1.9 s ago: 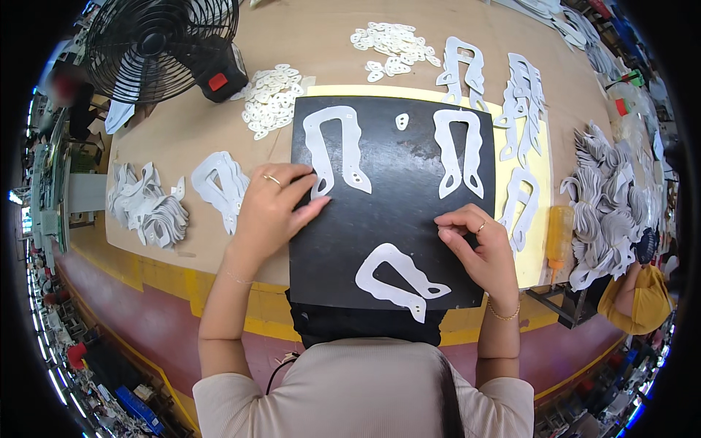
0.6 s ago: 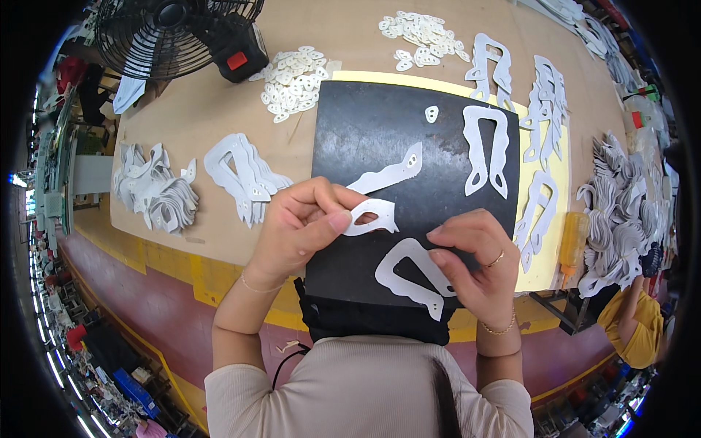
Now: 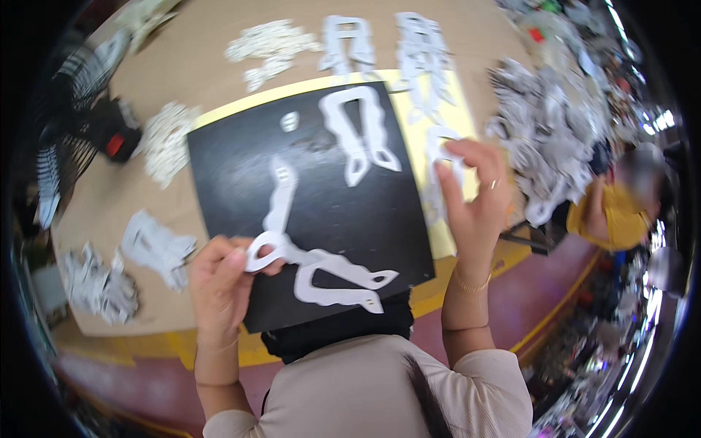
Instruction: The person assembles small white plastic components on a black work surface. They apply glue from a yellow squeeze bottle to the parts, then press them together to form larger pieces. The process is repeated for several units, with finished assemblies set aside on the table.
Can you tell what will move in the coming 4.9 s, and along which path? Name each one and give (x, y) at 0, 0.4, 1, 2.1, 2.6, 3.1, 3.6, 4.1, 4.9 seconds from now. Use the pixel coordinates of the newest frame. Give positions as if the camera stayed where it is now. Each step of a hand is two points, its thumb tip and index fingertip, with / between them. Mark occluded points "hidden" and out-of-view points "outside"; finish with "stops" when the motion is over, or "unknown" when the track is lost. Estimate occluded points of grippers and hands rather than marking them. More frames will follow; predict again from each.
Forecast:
white U-shaped cutout piece: (278, 224) (283, 217) (285, 235) (286, 239) (282, 236) stops
yellow squeeze glue bottle: (496, 183) (496, 181) (487, 190) (364, 168) (365, 171) (375, 195) (419, 266) (417, 269) (405, 201)
left hand: (236, 250)/(245, 262) (251, 245)/(267, 241) (295, 280)/(295, 279) (312, 298)/(307, 295) (311, 294)/(305, 285) (308, 292)/(303, 283) (305, 292)/(302, 283) (314, 296)/(308, 286) (320, 301)/(315, 290)
right hand: (435, 173)/(452, 151) (499, 181)/(511, 178) (551, 216)/(473, 127) (427, 123)/(349, 97) (433, 134)/(358, 93) (464, 169)/(362, 120) (471, 292)/(411, 205) (483, 356)/(403, 207) (497, 201)/(386, 143)

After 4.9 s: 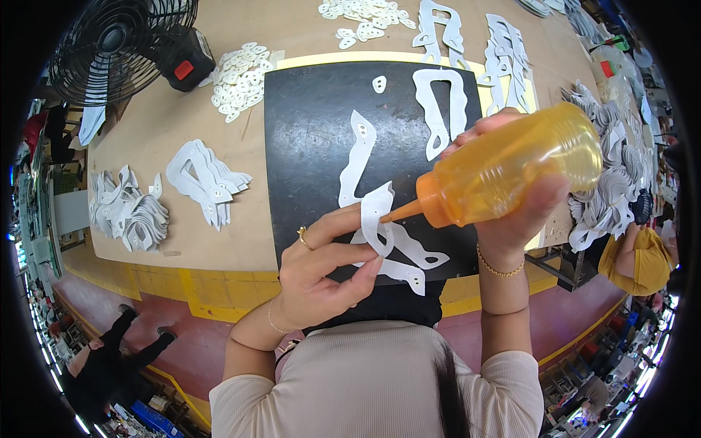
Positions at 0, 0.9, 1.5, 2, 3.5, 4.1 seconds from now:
white U-shaped cutout piece: (359, 184) (360, 184) (346, 183) (354, 180) (372, 189) (372, 192)
yellow squeeze glue bottle: (507, 166) (497, 147) (572, 187) hidden (559, 223) (559, 223)
left hand: (375, 264)/(375, 251) (376, 263)/(373, 254) (328, 237)/(327, 227) (325, 196)/(331, 195) (240, 122)/(226, 121) (241, 124)/(231, 128)
right hand: (580, 188)/(479, 119) (565, 163)/(457, 99) (592, 169)/(568, 144) (519, 182)/(543, 161) (374, 184)/(369, 179) (374, 183)/(369, 178)

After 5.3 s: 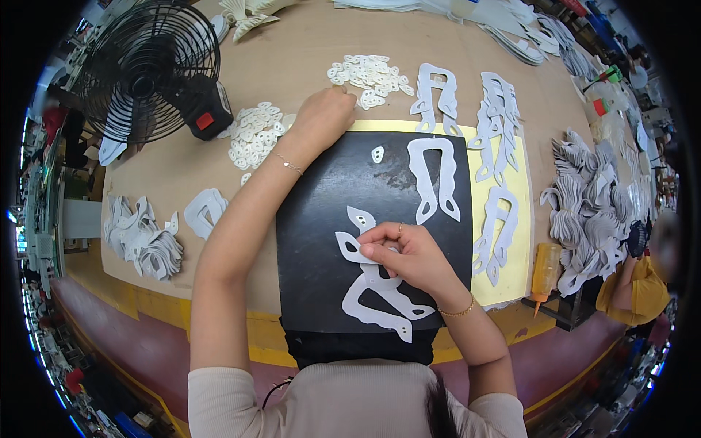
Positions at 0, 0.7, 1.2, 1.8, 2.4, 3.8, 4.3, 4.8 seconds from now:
white U-shaped cutout piece: (364, 250) (378, 265) (399, 252) (400, 244) (396, 236) stops
small white two-hole insert: hidden (409, 213) (364, 227) (369, 222) stops
left hand: (351, 111)/(346, 106) (396, 208)/(398, 204) (357, 220)/(358, 225) (357, 222)/(350, 217) (357, 227)/(348, 226) (356, 236)/(350, 227) stops
right hand: (361, 249)/(358, 245) (380, 276)/(376, 266) (386, 223)/(386, 219) (379, 223)/(383, 214) (384, 224)/(384, 213) stops

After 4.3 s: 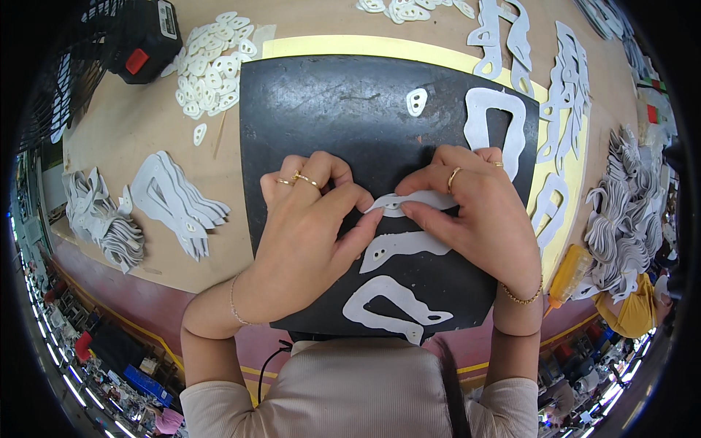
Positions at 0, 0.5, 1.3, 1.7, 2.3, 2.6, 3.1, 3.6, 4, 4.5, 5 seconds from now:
left hand: (368, 219)/(361, 207) (366, 218)/(361, 211) (368, 216)/(359, 205) (364, 212)/(359, 196) (374, 267)/(383, 247) (378, 260)/(384, 244) (380, 259)/(381, 254) (388, 265)/(393, 252) (374, 260)/(382, 249) (366, 257)/(377, 248) (370, 256)/(376, 248)
right hand: (412, 211)/(411, 192) (412, 211)/(410, 190) (413, 208)/(409, 190) (410, 207)/(407, 191) (409, 202)/(406, 186) (411, 204)/(412, 178) (417, 200)/(425, 184) (418, 198)/(424, 184) (420, 212)/(423, 192) (419, 196)/(424, 187) (415, 198)/(425, 187)

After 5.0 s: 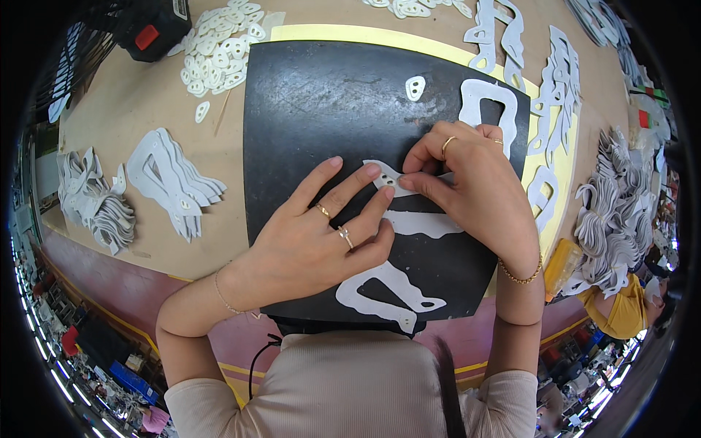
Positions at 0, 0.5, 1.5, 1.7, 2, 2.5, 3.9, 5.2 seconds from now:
white U-shaped cutout piece: (421, 209) (425, 208) (422, 208) (422, 208) (423, 207) (423, 207) (420, 207) (403, 204)
left hand: (364, 239)/(371, 230) (368, 241)/(390, 229) (371, 243)/(391, 229) (371, 243)/(389, 229) (373, 246)/(392, 230) (372, 246)/(391, 230) (356, 230)/(370, 208) (344, 205)/(353, 170)
right hand: (410, 182)/(421, 171) (412, 175)/(416, 165) (412, 179)/(413, 168) (411, 182)/(413, 169) (407, 171)/(409, 159) (403, 169)/(405, 162) (423, 160)/(419, 146) (401, 208)/(392, 176)

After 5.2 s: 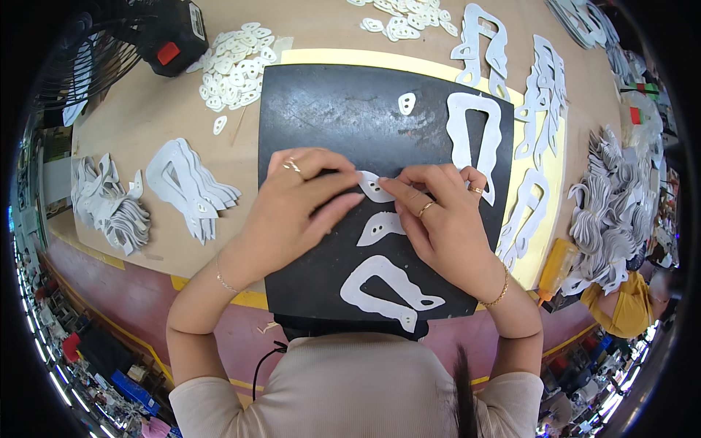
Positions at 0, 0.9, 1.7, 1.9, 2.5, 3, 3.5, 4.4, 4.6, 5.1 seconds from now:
white U-shaped cutout piece: (400, 208) (402, 207) (414, 238) (419, 268) (425, 272) (399, 210) (393, 223) (194, 268) (178, 183) (171, 194)
small white two-hole insert: (377, 188) (374, 188) (402, 212) (405, 229) (393, 241) (343, 200) (305, 230) (230, 291) hidden hidden
left hand: (346, 210)/(354, 179) (353, 204)/(358, 166) (377, 221)/(371, 165) (377, 237)/(368, 166) (381, 231)/(336, 147) (321, 184)/(321, 160) (404, 200)/(405, 179) (165, 223)/(168, 212) (154, 165)/(154, 156) (268, 230)/(263, 208)
right hand: (399, 213)/(388, 183) (386, 203)/(387, 175) (392, 237)/(401, 219) (396, 260)/(407, 240) (395, 264)/(405, 211) (431, 230)/(451, 214) (423, 216)/(435, 208) (233, 232)/(238, 215) (185, 152)/(185, 141) (356, 263)/(344, 245)

